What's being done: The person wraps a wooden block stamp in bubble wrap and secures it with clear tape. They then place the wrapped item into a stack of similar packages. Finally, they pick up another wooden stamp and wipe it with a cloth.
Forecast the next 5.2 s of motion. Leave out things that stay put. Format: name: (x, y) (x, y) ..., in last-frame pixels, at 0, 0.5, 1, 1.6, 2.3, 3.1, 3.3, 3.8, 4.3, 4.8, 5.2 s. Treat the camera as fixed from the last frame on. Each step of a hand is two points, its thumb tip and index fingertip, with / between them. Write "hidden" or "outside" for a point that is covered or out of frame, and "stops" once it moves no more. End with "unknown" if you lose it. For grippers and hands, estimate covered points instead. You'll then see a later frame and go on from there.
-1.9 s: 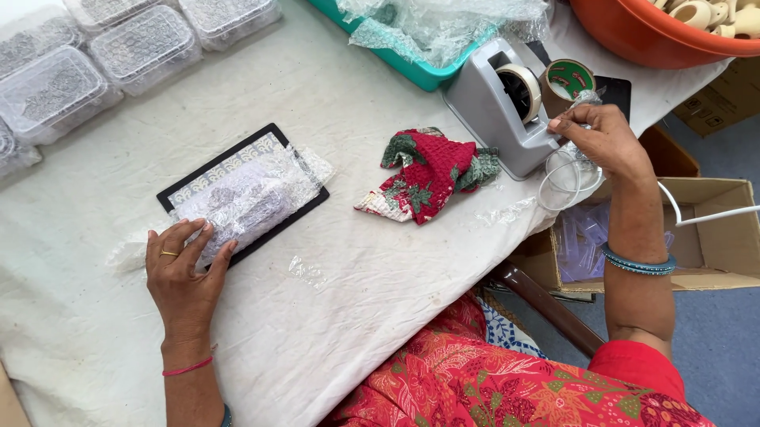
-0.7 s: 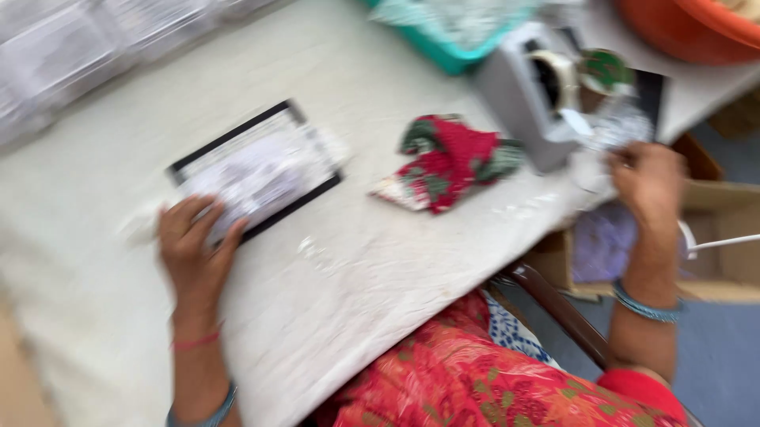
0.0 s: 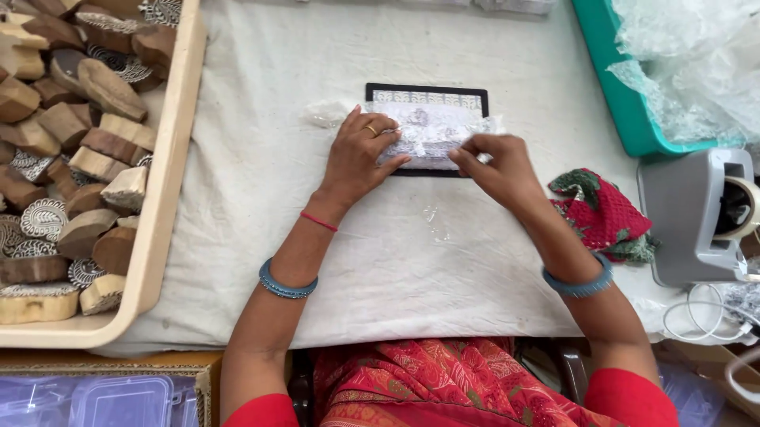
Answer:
strip of clear tape: (439, 149) (415, 135) (416, 137) (426, 138) hidden hidden hidden hidden hidden hidden hidden
left hand: (408, 160)/(400, 137) (410, 162)/(401, 137) (407, 159)/(417, 124) (410, 159)/(417, 125) (454, 156)/(462, 109) (454, 158)/(462, 116) (452, 158)/(459, 122) (453, 157)/(462, 120) (455, 157)/(465, 93) (453, 152)/(451, 120) (453, 149)/(454, 119)
right hand: (452, 152)/(457, 160) (426, 128)/(438, 136) (430, 131)/(437, 136) (449, 147)/(465, 147) (473, 146)/(494, 103) (467, 145)/(468, 136) (473, 141)/(487, 117) (476, 130)/(482, 131) (472, 118)/(475, 120) (478, 110)/(481, 112) (472, 110)/(475, 111)

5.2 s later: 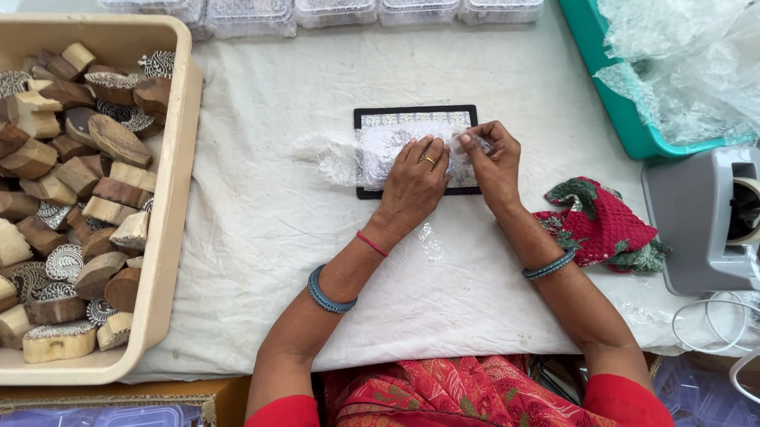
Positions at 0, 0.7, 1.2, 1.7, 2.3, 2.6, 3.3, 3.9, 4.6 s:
left hand: (448, 175)/(446, 146) (421, 157)/(426, 119) (423, 165)/(419, 151) (420, 165)/(420, 137) (370, 141)/(374, 117) (407, 153)/(401, 128) (420, 168)/(422, 148) (427, 178)/(419, 155) (425, 175)/(421, 153)
right hand: (463, 135)/(468, 136) (445, 158)/(437, 138) (437, 160)/(434, 142) (436, 160)/(432, 136) (433, 163)/(428, 138) (433, 163)/(428, 138) (432, 164)/(427, 140) (430, 166)/(425, 143) (435, 152)/(436, 131)

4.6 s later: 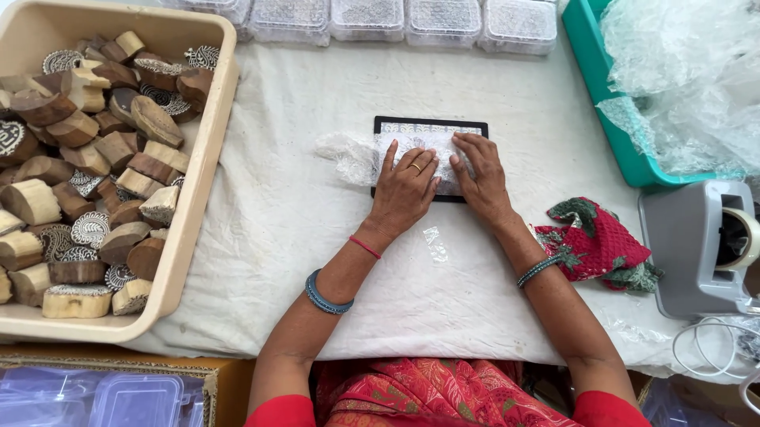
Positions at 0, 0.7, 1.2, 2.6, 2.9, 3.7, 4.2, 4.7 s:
left hand: (439, 178)/(437, 158) (431, 171)/(429, 158) (378, 143)/(357, 118) (364, 157)/(339, 147) (355, 159)/(344, 149) (384, 132)/(383, 119) (417, 154)/(415, 120) (420, 166)/(402, 128)
right hand: (451, 158)/(453, 139) (437, 132)/(443, 111) (435, 132)/(440, 114) (424, 137)/(432, 127) (425, 136)/(432, 131) (423, 136)/(430, 110) (425, 136)/(431, 115) (417, 149)/(421, 121)

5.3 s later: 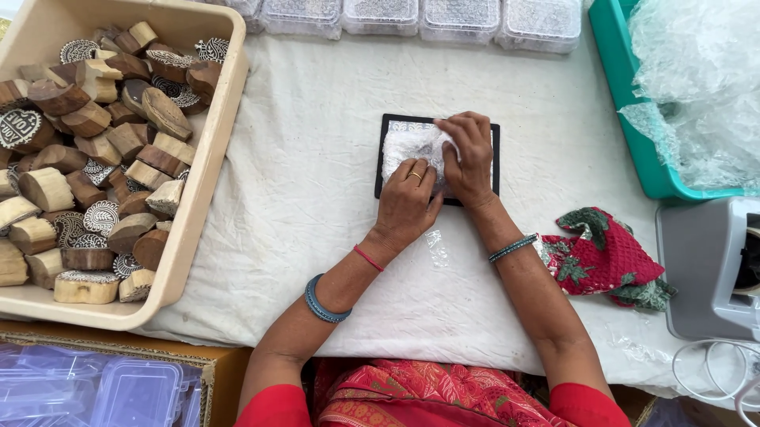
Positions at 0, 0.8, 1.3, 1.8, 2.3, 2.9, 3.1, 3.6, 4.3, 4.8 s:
left hand: (440, 192)/(432, 169) (401, 164)/(411, 146) (416, 167)/(416, 152) (417, 167)/(415, 166) (411, 163)/(416, 144) (418, 165)/(420, 147) stops
right hand: (450, 139)/(437, 126) (440, 154)/(433, 154) (440, 161)/(436, 161) (433, 151)/(430, 139) (432, 158)/(432, 112) (480, 126)/(475, 111) (481, 155)/(487, 142) (471, 157)/(473, 150) (437, 171)/(439, 158) (439, 169)/(441, 154)

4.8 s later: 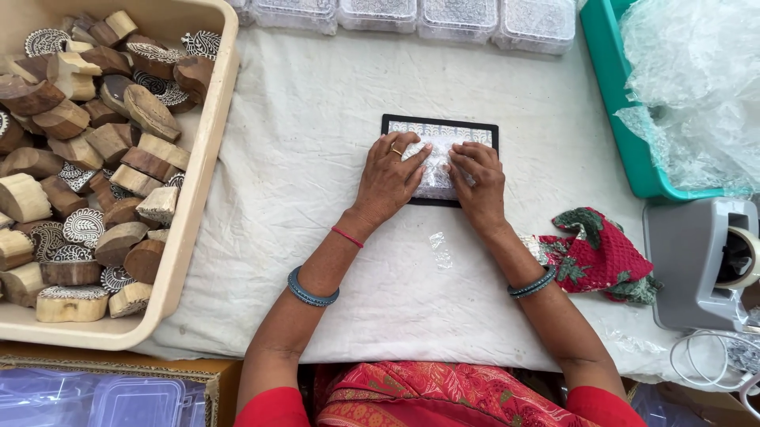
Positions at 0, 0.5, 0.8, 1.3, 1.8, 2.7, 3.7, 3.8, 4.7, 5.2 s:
strip of clear tape: hidden hidden hidden hidden hidden hidden hidden hidden (750, 304) outside
left hand: (425, 170)/(431, 147) (444, 171)/(434, 150) (440, 166)/(434, 151) (442, 167)/(435, 150) (444, 169)/(437, 151) (443, 171)/(438, 152) (441, 177)/(436, 159) stops
right hand: (447, 168)/(450, 153) (440, 173)/(445, 152) (442, 173)/(444, 154) (459, 173)/(474, 141) (446, 176)/(452, 154) (449, 159)/(438, 129) outside outside outside/(759, 309) outside

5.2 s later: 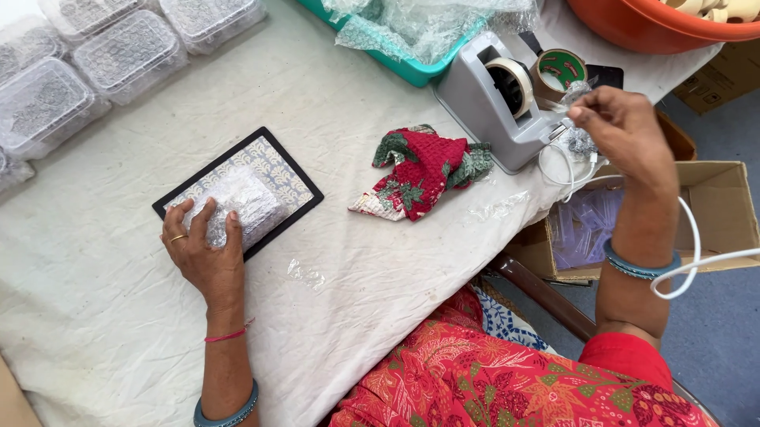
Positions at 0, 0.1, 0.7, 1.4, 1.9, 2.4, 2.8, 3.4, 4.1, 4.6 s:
strip of clear tape: (553, 116) (560, 121) (559, 124) (334, 173) (240, 186) (228, 181) (229, 186) (228, 190) (229, 189) (226, 183)
left hand: (237, 215)/(219, 205) (238, 216)/(218, 205) (241, 210)/(220, 200) (244, 204)/(223, 192) (244, 202)/(225, 191) (242, 202)/(222, 191) (244, 201)/(224, 190) stops
right hand: (571, 111)/(573, 115) (582, 126)/(582, 129) (577, 141)/(583, 141) (342, 169)/(345, 161) (244, 180)/(251, 171) (243, 160)/(237, 162) (246, 162)/(241, 163) (233, 174)/(179, 184) (233, 185)/(213, 166) (220, 179)/(209, 169)

